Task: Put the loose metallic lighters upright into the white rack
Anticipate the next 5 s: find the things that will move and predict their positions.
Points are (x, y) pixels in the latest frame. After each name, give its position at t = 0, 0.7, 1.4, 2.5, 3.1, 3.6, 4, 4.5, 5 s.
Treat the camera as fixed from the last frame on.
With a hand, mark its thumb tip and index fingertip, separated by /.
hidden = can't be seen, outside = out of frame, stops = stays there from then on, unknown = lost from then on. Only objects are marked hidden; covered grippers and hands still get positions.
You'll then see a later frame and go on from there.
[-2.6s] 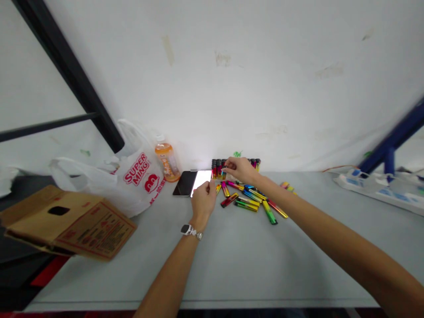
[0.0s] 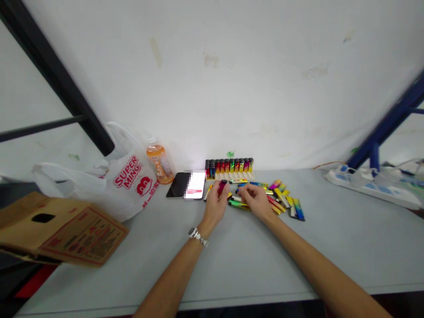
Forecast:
pink and gold lighter: (221, 187) (221, 194) (221, 195) (224, 202) (221, 174) (216, 171) stops
left hand: (228, 186)/(227, 191) (228, 190)/(226, 202) (229, 188)/(224, 203) unknown
right hand: (238, 188)/(239, 197) (236, 191)/(237, 199) (236, 192)/(239, 202) (228, 206)/(225, 200) (221, 170)/(224, 169) (215, 166)/(216, 165) (217, 165)/(217, 166) (220, 178)/(219, 169) (213, 186)/(220, 189)

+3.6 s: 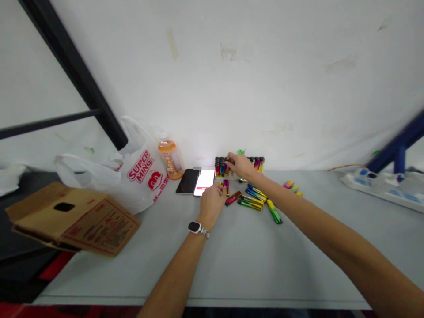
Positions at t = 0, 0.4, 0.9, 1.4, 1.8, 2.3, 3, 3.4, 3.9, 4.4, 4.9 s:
purple and gold lighter: (227, 186) (227, 186) (227, 186) (227, 181) (237, 187) (237, 187) (238, 193) (238, 194) (238, 193) (238, 194) (239, 177)
left hand: (224, 189)/(223, 192) (224, 189)/(223, 192) (222, 187)/(221, 190) (222, 184)/(222, 189) (241, 183)/(240, 190) (241, 183)/(244, 193) (234, 184)/(238, 198) (225, 177)/(239, 199) (234, 184)/(238, 198) unknown
right hand: (226, 163)/(227, 162) (229, 163)/(229, 164) (231, 176)/(230, 167) (224, 183)/(231, 187) (238, 194)/(238, 198) (250, 186)/(252, 198) (245, 190)/(246, 204) (244, 191)/(247, 205) (244, 192)/(244, 204) (241, 196)/(239, 188) (240, 171)/(240, 168)

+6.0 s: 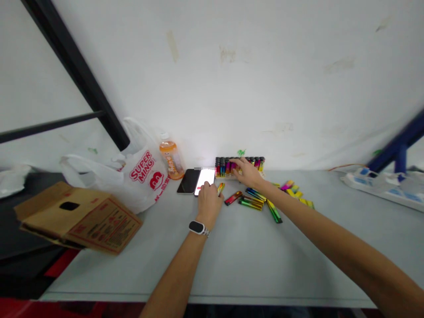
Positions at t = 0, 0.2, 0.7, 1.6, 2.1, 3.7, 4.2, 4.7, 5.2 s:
gold metallic lighter: (221, 188) (224, 188) (231, 182) (236, 190) (236, 191) (243, 196) (243, 167) (239, 167) (239, 167)
left hand: (219, 194)/(217, 192) (222, 194)/(221, 194) (233, 185)/(231, 181) (241, 185)/(234, 199) (241, 184)/(236, 198) (233, 181)/(239, 197) (237, 188)/(234, 194) (238, 194)/(235, 196) (233, 200)/(235, 197)
right hand: (234, 171)/(230, 163) (230, 188)/(226, 185) (235, 189)/(236, 188) (244, 191)/(245, 199) (245, 191)/(246, 199) (242, 196)/(246, 193) (240, 161)/(242, 162) (236, 161)/(237, 161) (237, 162)/(237, 164)

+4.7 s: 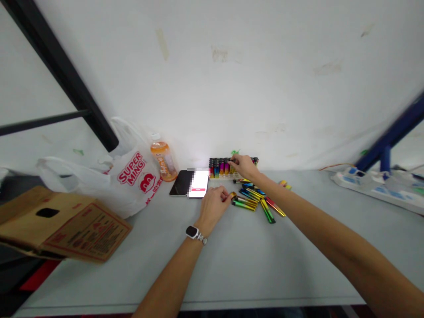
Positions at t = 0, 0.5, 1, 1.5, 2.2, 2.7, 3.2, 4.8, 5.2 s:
red metallic lighter: (231, 196) (228, 197) (229, 192) (230, 191) (229, 193) (230, 194) (230, 195) (233, 201) (237, 180)
left hand: (231, 196)/(228, 198) (226, 201)/(228, 199) (227, 192)/(227, 192) (227, 180)/(229, 180) (238, 187)/(231, 200) (236, 190)/(233, 201) (240, 189)/(233, 202) unknown
right hand: (229, 162)/(230, 163) (231, 163)/(231, 165) (233, 174)/(232, 160) (227, 197)/(230, 200) (238, 189)/(241, 201) (239, 188)/(240, 202) (239, 189)/(240, 202) (231, 204)/(227, 197) (237, 178)/(238, 176)

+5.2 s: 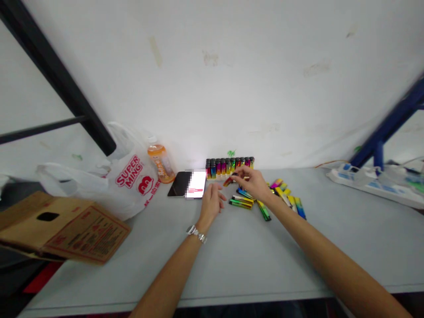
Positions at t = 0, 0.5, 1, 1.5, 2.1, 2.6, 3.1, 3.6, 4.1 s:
red metallic lighter: (230, 180) (234, 166) stops
silver and gold lighter: (239, 180) (239, 180) (239, 180) (239, 180) (239, 180) (237, 180) (232, 178) (234, 191) (227, 193)
left hand: (218, 183)/(222, 190) (229, 190)/(228, 201) (231, 192)/(228, 203) (232, 192)/(229, 203) (232, 192)/(228, 203) (232, 193)/(228, 203) (227, 188)/(226, 196) (229, 185)/(234, 196) (232, 189)/(228, 202)
right hand: (231, 178)/(232, 176) (234, 163)/(234, 162) (233, 161)/(232, 162) (233, 162)/(231, 163) (234, 172)/(235, 158) (239, 184)/(237, 178) (232, 180)/(232, 178) (230, 193)/(230, 195) (238, 194)/(234, 192)

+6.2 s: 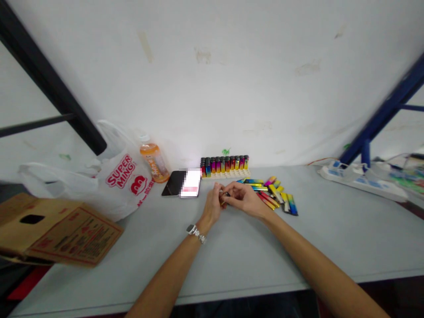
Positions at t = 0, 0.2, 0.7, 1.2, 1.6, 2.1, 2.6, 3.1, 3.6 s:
silver and gold lighter: (224, 196) (229, 188) (235, 164) stops
left hand: (217, 182)/(227, 196) (220, 182)/(225, 190) (222, 183)/(224, 191) (222, 184)/(225, 194) (224, 185)/(226, 196) (228, 188)/(227, 198) (228, 189)/(227, 199) (227, 189)/(226, 198) (229, 179)/(228, 181)
right hand: (224, 200)/(224, 195) (231, 183)/(239, 183) (232, 159)/(236, 160) (231, 160)/(234, 160) (231, 161)/(233, 160) (233, 171)/(233, 155) (232, 171)/(229, 159) (244, 189)/(243, 187) (240, 182)/(241, 182)

